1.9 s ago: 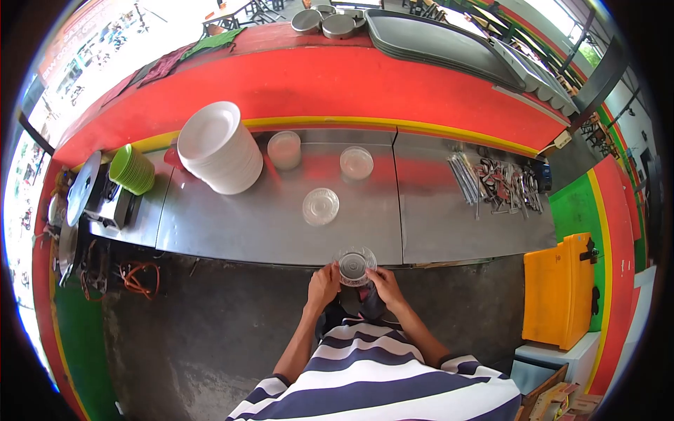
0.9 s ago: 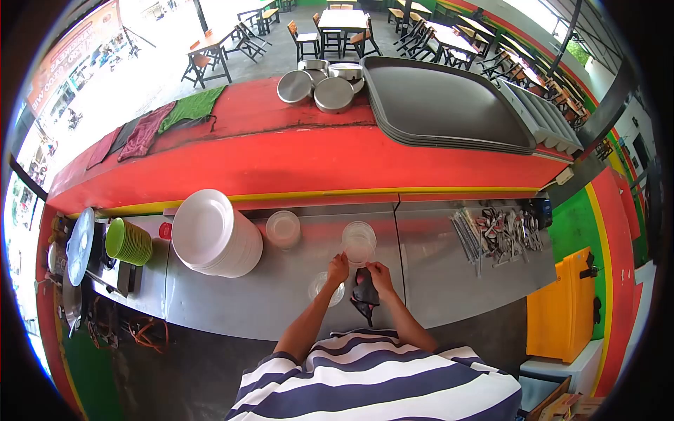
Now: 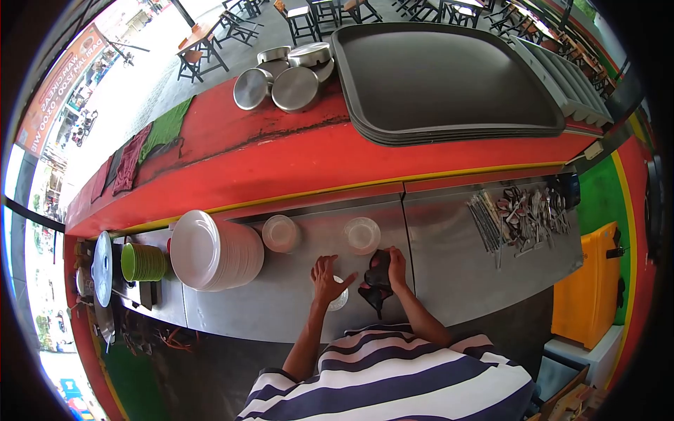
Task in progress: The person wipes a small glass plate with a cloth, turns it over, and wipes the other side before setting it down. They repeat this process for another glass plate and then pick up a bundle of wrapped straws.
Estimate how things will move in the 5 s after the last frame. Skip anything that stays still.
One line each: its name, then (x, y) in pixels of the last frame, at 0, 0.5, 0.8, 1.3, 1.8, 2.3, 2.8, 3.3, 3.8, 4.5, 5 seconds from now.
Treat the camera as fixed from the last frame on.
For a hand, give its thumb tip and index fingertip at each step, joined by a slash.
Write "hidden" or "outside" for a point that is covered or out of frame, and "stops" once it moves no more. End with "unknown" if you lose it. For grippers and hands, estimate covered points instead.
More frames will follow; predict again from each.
small clear glass plate: (335, 294) (334, 289) (330, 294) (335, 320) (342, 320) (336, 326) (328, 318) (336, 312) (330, 318) (334, 317) (342, 304)
dark gray and pink cloth: (377, 280) (378, 284) (381, 286) (345, 313) (347, 327) (336, 338) (340, 335) (362, 313) (339, 327) (333, 329) (368, 295)
left hand: (354, 275)/(336, 257) (347, 298)/(328, 275) (324, 293)/(309, 276) (321, 325)/(335, 298) (333, 318)/(347, 298) (319, 317)/(330, 300) (313, 308)/(329, 301) (312, 309)/(326, 301) (306, 314)/(325, 297) (303, 312)/(324, 296) (316, 302)/(332, 290)
right hand: (391, 247)/(385, 251) (395, 255)/(391, 253) (400, 264)/(389, 262) (341, 312)/(335, 295) (343, 323)/(334, 309) (335, 344)/(323, 331) (340, 341)/(333, 323) (353, 316)/(352, 298) (343, 337)/(323, 324) (337, 341)/(319, 327) (363, 297)/(364, 279)

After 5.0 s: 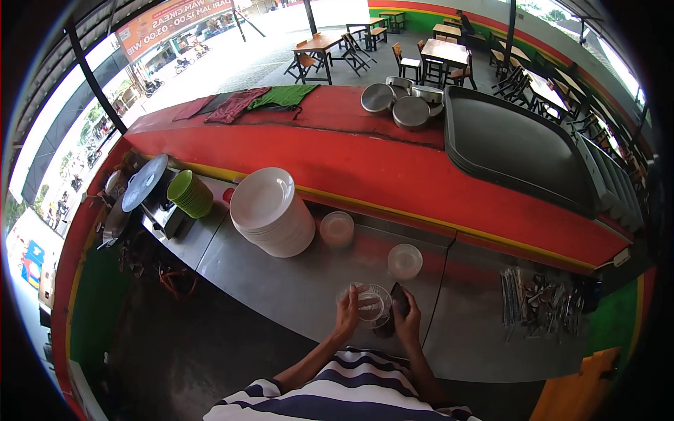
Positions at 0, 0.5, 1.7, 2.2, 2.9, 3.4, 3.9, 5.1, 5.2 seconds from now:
small clear glass plate: (370, 303) (388, 295) (404, 263) stops
small clear glass plate: (353, 295) (353, 295) (353, 295) (353, 295) (359, 298) (359, 312) (361, 312) (381, 330) (377, 331)
dark gray and pink cloth: (397, 303) (400, 321) (408, 296) (406, 304) (400, 308) (379, 316) (376, 319) (400, 335) (403, 332)
left hand: (352, 286)/(366, 287) (380, 285)/(377, 286) (388, 258)/(383, 256) (396, 274)/(379, 254) (370, 310)/(356, 280) (350, 302)/(368, 291) (347, 303)/(369, 283) (381, 322)/(382, 320) (374, 322)/(379, 320)
right hand: (392, 302)/(400, 288) (403, 299)/(402, 298) (419, 274)/(423, 273) (403, 300)/(409, 293) (395, 312)/(404, 300) (373, 319)/(377, 303) (370, 325)/(374, 303) (405, 322)/(396, 310) (416, 320)/(407, 304)

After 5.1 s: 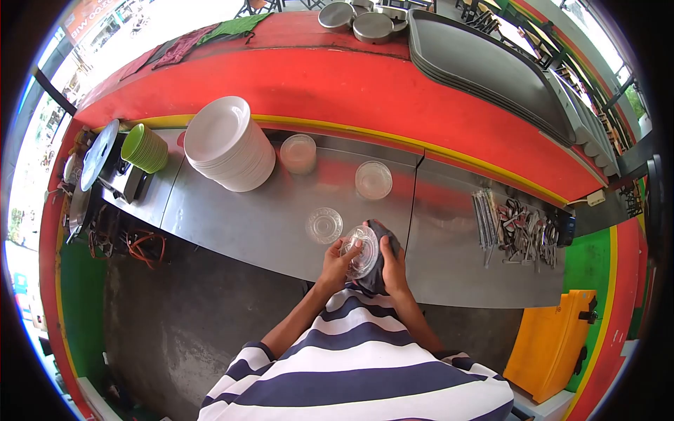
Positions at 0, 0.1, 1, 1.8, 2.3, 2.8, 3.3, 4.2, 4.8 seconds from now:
small clear glass plate: (359, 252) (354, 253) (357, 253) (354, 248) (343, 248) (348, 243) (363, 221) (375, 178) (375, 179)
dark gray and pink cloth: (381, 253) (384, 248) (351, 270) (350, 261) (372, 251) (370, 269) (379, 254) (380, 227) (384, 220)
left hand: (358, 242)/(359, 240) (350, 242)/(355, 241) (334, 230)/(354, 237) (329, 228)/(347, 235) (332, 223)/(342, 233) (322, 226)/(339, 229) (350, 212)/(352, 218) (364, 174)/(357, 168) (368, 166)/(368, 159)
right hand: (385, 236)/(372, 225) (397, 232)/(383, 217) (349, 266)/(343, 254) (349, 264)/(343, 250) (379, 234)/(383, 227) (364, 247)/(364, 248) (382, 224)/(378, 228) (386, 191)/(386, 196) (384, 184)/(396, 175)

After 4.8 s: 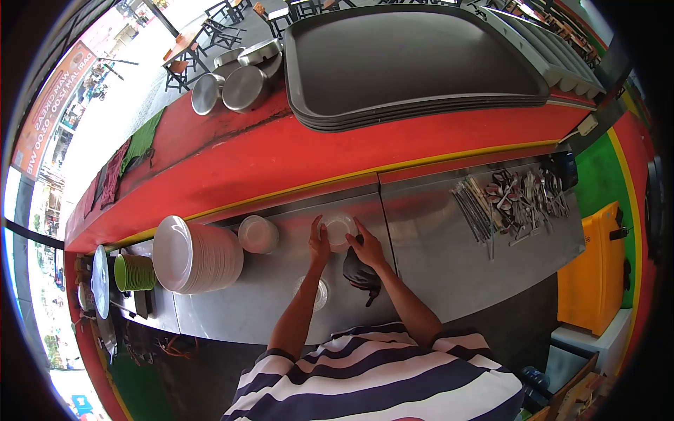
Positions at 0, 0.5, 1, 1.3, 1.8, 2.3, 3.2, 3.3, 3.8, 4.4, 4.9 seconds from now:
small clear glass plate: (315, 294) (315, 294) (311, 290) (310, 292) (308, 303) (309, 316) (293, 328) (292, 330) (289, 328) (301, 330) (310, 332)
dark gray and pink cloth: (361, 272) (359, 274) (356, 283) (359, 285) (337, 308) (329, 310) (276, 333) (284, 340) (278, 347) (314, 346) (318, 332)
left hand: (323, 225)/(321, 215) (329, 257)/(311, 242) (328, 301)/(300, 277) (325, 300)/(297, 280) (293, 300)/(304, 283) (285, 314)/(311, 294) (274, 326)/(300, 303) (277, 329)/(304, 307) (284, 332)/(305, 312) (297, 322)/(312, 298) (292, 335)/(316, 320)
right hand: (346, 236)/(356, 218) (356, 264)/(366, 250) (356, 291)/(361, 269) (359, 289)/(364, 270) (339, 306)/(338, 289) (335, 310)/(326, 289) (290, 346)/(275, 325) (287, 337)/(273, 315) (287, 355)/(269, 337) (298, 371)/(279, 351) (311, 318)/(312, 318)

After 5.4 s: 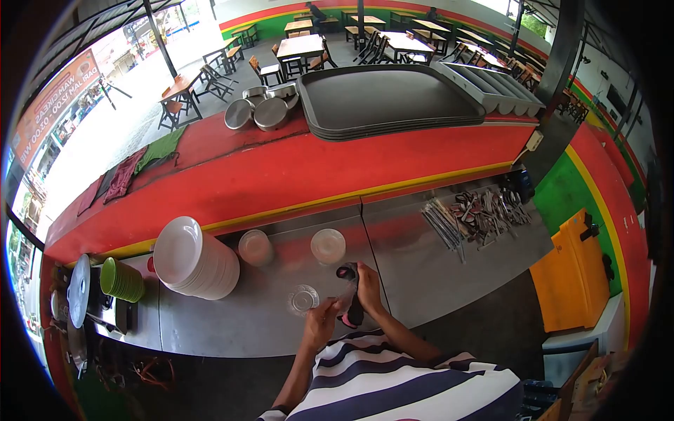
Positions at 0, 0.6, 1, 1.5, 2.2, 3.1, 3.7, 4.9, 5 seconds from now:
small clear glass plate: (343, 297) (345, 297) (342, 295) (314, 307) (300, 295) (311, 289) (327, 246) stops
dark gray and pink cloth: (352, 293) (358, 297) (354, 296) (319, 295) (318, 296) (331, 313) (342, 290) (327, 292) (328, 302)
left hand: (338, 304)/(339, 302) (340, 296)/(343, 299) (334, 284)/(338, 283) (304, 289)/(328, 282) (285, 290)/(302, 269) (294, 279)/(301, 277) (306, 295)/(293, 280) (313, 306)/(287, 282) (311, 301)/(289, 284)
right hand: (360, 262)/(348, 272) (367, 264)/(359, 278) (364, 269)/(362, 278) (319, 299)/(321, 290) (315, 282)/(321, 278) (324, 292)/(326, 294) (334, 255)/(335, 259) (327, 299)/(330, 284) (330, 308)/(329, 294)

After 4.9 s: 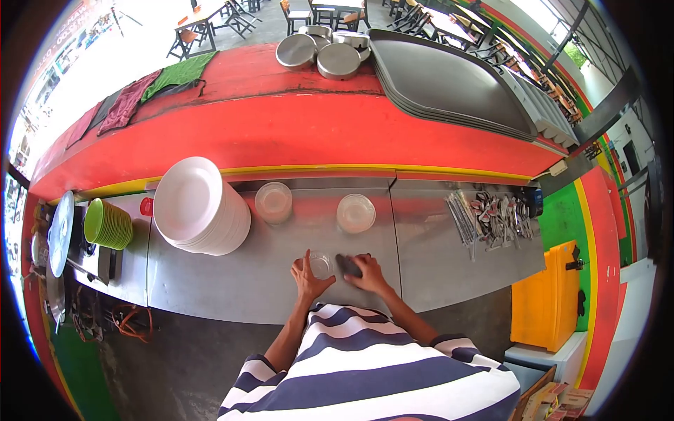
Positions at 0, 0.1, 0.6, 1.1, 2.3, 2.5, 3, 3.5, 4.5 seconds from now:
small clear glass plate: (318, 266) (319, 264) (332, 280) (337, 292) (330, 321) (352, 344) (346, 348) (348, 371) (375, 416)
dark gray and pink cloth: (349, 266) (348, 276) (344, 261) (345, 272) (340, 314) (361, 317) (358, 346) (355, 374) (392, 407)
left hand: (332, 278)/(308, 249) (333, 275)/(309, 251) (323, 271)/(346, 250) (334, 284)/(345, 268) (313, 303)/(341, 294) (344, 334)/(362, 321) (342, 327)/(362, 315) (327, 367)/(344, 345) (366, 415)/(375, 400)
right hand: (348, 273)/(353, 258) (349, 283)/(350, 268) (339, 273)/(345, 248) (348, 279)/(348, 262) (329, 312)/(331, 306) (358, 323)/(361, 314) (345, 350)/(346, 340) (352, 384)/(356, 380) (387, 412)/(391, 411)

